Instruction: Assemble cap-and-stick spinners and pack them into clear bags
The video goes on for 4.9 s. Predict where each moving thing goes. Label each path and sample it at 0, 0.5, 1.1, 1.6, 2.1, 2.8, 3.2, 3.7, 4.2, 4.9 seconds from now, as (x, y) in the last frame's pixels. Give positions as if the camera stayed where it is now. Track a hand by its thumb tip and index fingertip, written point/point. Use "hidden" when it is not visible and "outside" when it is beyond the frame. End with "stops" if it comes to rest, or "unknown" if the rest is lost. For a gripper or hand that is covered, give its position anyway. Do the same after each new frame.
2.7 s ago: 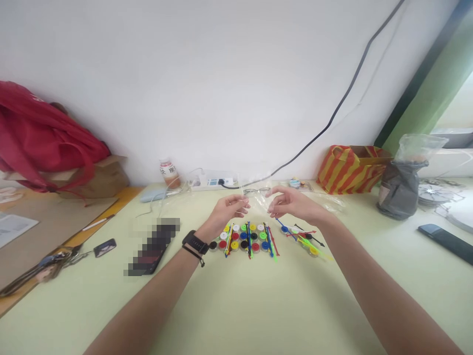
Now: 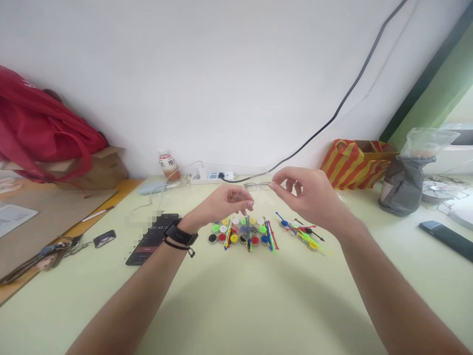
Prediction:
clear plastic bag: (256, 205) (257, 205) (256, 221) (257, 232) (248, 189) (252, 195) (254, 197) (256, 204) (260, 203) (261, 202)
blue cap-and-stick spinner: (285, 223) (285, 223) (285, 223) (285, 223) (285, 223) (285, 223) (285, 223) (292, 201) (276, 186) (255, 207)
left hand: (257, 205)/(255, 205) (260, 209)/(261, 201) (266, 201)/(277, 191) (273, 210)/(294, 204) (252, 186)/(249, 166) (253, 212)/(255, 173) (252, 214)/(251, 182) (251, 218)/(253, 190) (256, 219)/(262, 196) (255, 201)/(268, 195)
right hand: (273, 187)/(276, 190) (270, 195)/(271, 196) (269, 206)/(262, 211) (284, 255)/(250, 233) (292, 171)/(266, 195) (290, 165)/(271, 183) (277, 219)/(278, 214) (290, 192)/(292, 192) (282, 176)/(284, 177) (279, 194)/(279, 191)

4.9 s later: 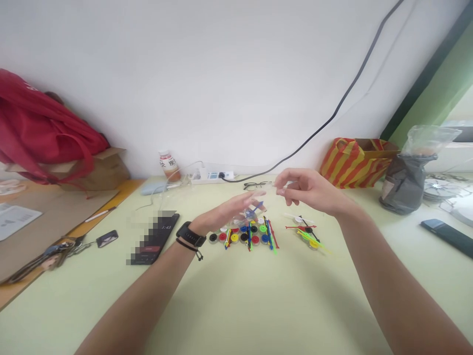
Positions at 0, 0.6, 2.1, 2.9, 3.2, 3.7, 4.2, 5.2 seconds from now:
clear plastic bag: (261, 202) (267, 203) (260, 195) (259, 193) (257, 192) (259, 198) (261, 205) (267, 209)
blue cap-and-stick spinner: (254, 207) (250, 209) (248, 197) (247, 195) (244, 192) (247, 208) (252, 210) (259, 215)
white cap-and-stick spinner: (297, 220) (297, 220) (289, 173) hidden hidden (260, 209) (259, 208) hidden
red cap-and-stick spinner: (302, 228) (302, 228) (302, 228) (302, 228) (302, 228) (305, 222) (310, 172) (291, 186)
left hand: (255, 201)/(268, 194) (258, 199)/(262, 206) (256, 208)/(254, 205) (256, 206)/(255, 200) (256, 199)/(254, 192) (261, 200)/(263, 196) (274, 222)/(269, 208) (273, 228)/(273, 208)
right hand: (279, 194)/(279, 190) (296, 192)/(291, 190) (301, 160)/(306, 162) (284, 177)/(291, 179) (292, 200)/(293, 201) (301, 217)/(293, 216) (321, 161)/(322, 158) (299, 180)/(299, 182)

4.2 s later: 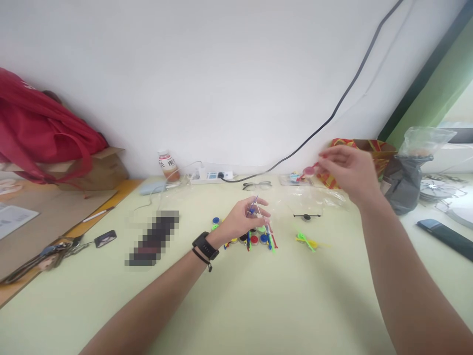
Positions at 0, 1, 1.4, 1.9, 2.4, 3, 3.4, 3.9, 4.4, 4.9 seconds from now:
clear plastic bag: (260, 205) (265, 209) (264, 206) (265, 207) (266, 211) (268, 211) (269, 214) (273, 248) (265, 247) (259, 235)
blue cap-and-stick spinner: (251, 209) (257, 215) (253, 210) (255, 212) (257, 214) (260, 217) (259, 219) (258, 254) (253, 252) (248, 243)
white cap-and-stick spinner: (258, 208) hidden hidden hidden hidden (270, 221) (271, 221) (272, 260) (267, 259) hidden
red cap-and-stick spinner: (308, 172) (289, 185) (282, 190) (269, 212) (273, 219) (270, 216) (269, 215) (275, 263) (268, 260) (261, 245)
black cap-and-stick spinner: (307, 217) (307, 217) (307, 217) (307, 217) (307, 217) (307, 217) (307, 217) (307, 217) (304, 201) (274, 196)
left hand: (273, 222)/(268, 208) (272, 227)/(271, 208) (268, 221)/(266, 203) (272, 219)/(270, 204) (276, 224)/(273, 206) (280, 235)/(280, 211) (283, 234)/(286, 221) (284, 281)/(283, 258) (280, 283)/(276, 255) (277, 262)/(269, 242)
right hand: (320, 161)/(320, 158) (298, 180)/(297, 182) (296, 186)/(297, 192) (282, 185)/(290, 188) (281, 195)/(284, 201) (282, 195)/(282, 202) (320, 151)/(300, 155) (296, 201)/(295, 200) (297, 194)/(294, 192) (282, 176)/(283, 174)

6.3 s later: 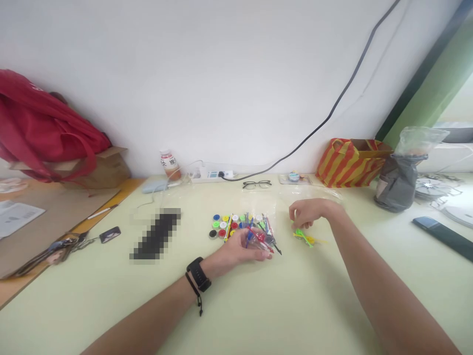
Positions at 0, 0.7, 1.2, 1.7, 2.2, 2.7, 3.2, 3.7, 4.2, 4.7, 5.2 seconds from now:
clear plastic bag: (262, 232) (263, 235) (264, 236) (260, 231) (262, 235) (263, 236) (261, 232) (261, 230) (262, 231) (265, 243) (258, 242)
blue cap-and-stick spinner: (251, 237) (253, 238) (256, 240) (253, 239) (255, 240) (251, 241) (250, 240) (251, 244) (249, 240) (247, 244) (245, 247)
red cap-and-stick spinner: (261, 238) (263, 241) (265, 244) (265, 245) (264, 246) (264, 247) (262, 244) (262, 246) (261, 248) (259, 250) (258, 253)
black cap-and-stick spinner: (270, 240) (272, 245) (273, 248) (273, 248) (272, 248) (272, 248) (271, 245) (271, 247) (270, 250) (269, 254) (268, 258)
green cap-and-stick spinner: (299, 233) (288, 175) (282, 193) (280, 196) (271, 223) (265, 239) (264, 236) (263, 238) (263, 240) (261, 243) (260, 247)
yellow cap-and-stick spinner: (310, 240) (310, 240) (310, 240) (310, 240) (310, 240) (310, 240) (297, 202) (285, 220) (273, 238) (277, 253) (269, 250)
left hand: (271, 256)/(267, 239) (273, 260)/(268, 243) (277, 263)/(273, 248) (271, 253)/(267, 238) (271, 256)/(269, 240) (277, 258)/(273, 240) (276, 253)/(270, 239) (275, 252)/(270, 238) (277, 253)/(272, 234) (279, 254)/(279, 237) (254, 222)/(253, 219)
right hand: (296, 230)/(296, 223) (300, 167)/(300, 166) (277, 205)/(270, 203) (286, 197)/(284, 196) (276, 219)/(271, 214) (299, 223)/(301, 216) (294, 195)/(298, 191) (269, 198)/(271, 209) (274, 187)/(275, 195) (281, 222)/(274, 211) (274, 225)/(272, 223)

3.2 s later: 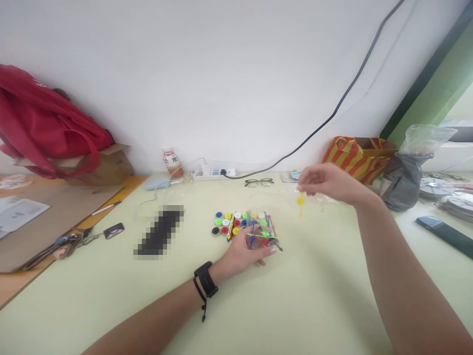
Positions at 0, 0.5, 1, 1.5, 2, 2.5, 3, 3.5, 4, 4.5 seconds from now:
clear plastic bag: (264, 230) (263, 227) (264, 229) (267, 240) (260, 240) (262, 240) (260, 241) (258, 243) (256, 245) (261, 246)
blue cap-and-stick spinner: (252, 238) (254, 241) (251, 238) (250, 241) (248, 244) (248, 245) (247, 244) (245, 246) (243, 247) (246, 252)
red cap-and-stick spinner: (265, 242) (264, 243) (263, 245) (262, 248) (260, 251) (261, 251) (259, 250) (257, 252) (255, 254) (260, 255)
black cap-and-stick spinner: (274, 242) (275, 244) (275, 246) (273, 249) (271, 252) (269, 255) (267, 255) (264, 257) (263, 259) (268, 259)
green cap-and-stick spinner: (266, 234) (266, 235) (265, 237) (264, 240) (263, 244) (263, 245) (262, 243) (259, 245) (257, 247) (261, 248)
yellow cap-and-stick spinner: (301, 200) (288, 218) (276, 235) (280, 251) (272, 247) (272, 248) (270, 245) (268, 249) (266, 249) (270, 251)
left hand: (278, 251)/(273, 237) (277, 249)/(272, 235) (280, 251)/(275, 232) (281, 251)/(281, 234) (257, 219)/(256, 217) (246, 214)/(249, 215) (251, 219)/(250, 211) (247, 217)/(248, 214) (250, 219)/(249, 216) (250, 220)/(249, 218)
right hand: (297, 193)/(301, 189) (273, 195)/(275, 206) (278, 184)/(279, 193) (285, 219)/(277, 209) (277, 222)/(275, 220) (281, 217)/(275, 218) (274, 218)/(274, 211) (277, 219)/(274, 216) (273, 221)/(271, 217) (272, 221)/(271, 220)

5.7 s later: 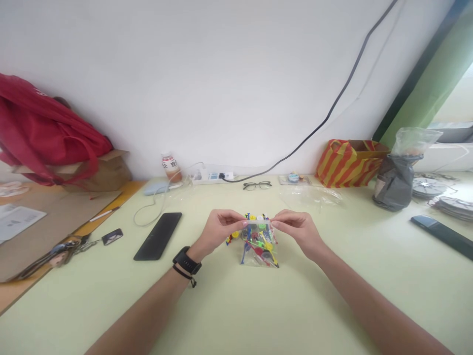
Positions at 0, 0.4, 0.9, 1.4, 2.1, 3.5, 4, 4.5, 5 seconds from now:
clear plastic bag: (259, 245) (258, 242) (257, 240) (256, 240) (254, 239) (265, 272) (273, 274) (328, 242) (361, 222)
blue cap-and-stick spinner: (246, 247) (246, 245) (246, 241) (245, 242) (244, 240) (253, 275) (261, 275) hidden hidden
red cap-and-stick spinner: (259, 251) (258, 249) (257, 244) (256, 244) (254, 241) (264, 277) (274, 279) hidden hidden
black cap-and-stick spinner: (266, 255) (266, 253) (265, 248) (263, 248) (261, 245) (274, 282) (283, 284) hidden hidden
green cap-and-stick spinner: (260, 244) (260, 242) (259, 237) (258, 237) (256, 234) (267, 267) (275, 269) hidden hidden
yellow cap-and-stick spinner: (268, 247) (268, 244) (268, 241) (266, 241) (263, 237) (275, 271) (284, 273) hidden hidden
left hand: (247, 224)/(247, 223) (249, 221)/(249, 223) (247, 221)/(248, 220) (248, 224)/(249, 217) (247, 224)/(249, 223) (265, 251)/(254, 260) (264, 251)/(246, 259) (246, 224)/(239, 235) (255, 239)/(258, 234)
right hand: (274, 225)/(271, 225) (271, 221)/(270, 223) (276, 221)/(268, 219) (272, 225)/(268, 222) (275, 225)/(267, 225) (274, 249)/(282, 263) (280, 254)/(287, 266) unknown

